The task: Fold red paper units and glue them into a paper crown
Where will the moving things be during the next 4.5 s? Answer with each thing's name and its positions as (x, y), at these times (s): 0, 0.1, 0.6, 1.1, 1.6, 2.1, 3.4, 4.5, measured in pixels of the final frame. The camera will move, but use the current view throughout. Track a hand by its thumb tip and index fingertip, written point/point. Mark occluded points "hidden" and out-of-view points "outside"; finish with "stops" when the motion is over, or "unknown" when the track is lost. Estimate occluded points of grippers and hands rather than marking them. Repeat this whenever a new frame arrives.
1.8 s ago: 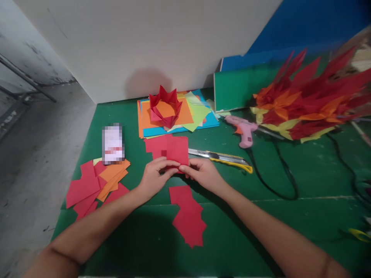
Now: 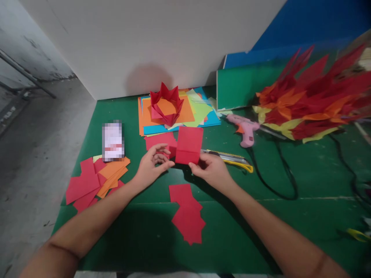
folded red paper sheet: (189, 145) (183, 148) (170, 145) (169, 147) (169, 150) (171, 154) stops
yellow utility knife: (222, 158) (222, 158) (216, 155) (212, 153) (208, 157) (205, 160) (205, 158) (202, 164)
left hand: (173, 162)/(167, 146) (178, 168)/(170, 147) (168, 160)/(159, 140) (171, 163)/(169, 159) (167, 157)/(168, 159) (169, 160)/(167, 162) (163, 162)/(177, 159) (167, 161)/(179, 162)
right hand: (190, 163)/(187, 163) (185, 166)/(183, 166) (206, 153)/(207, 152) (205, 152)/(199, 148) (200, 156)/(193, 153) (196, 162)/(189, 160) (198, 159)/(187, 161) (194, 166)/(182, 167)

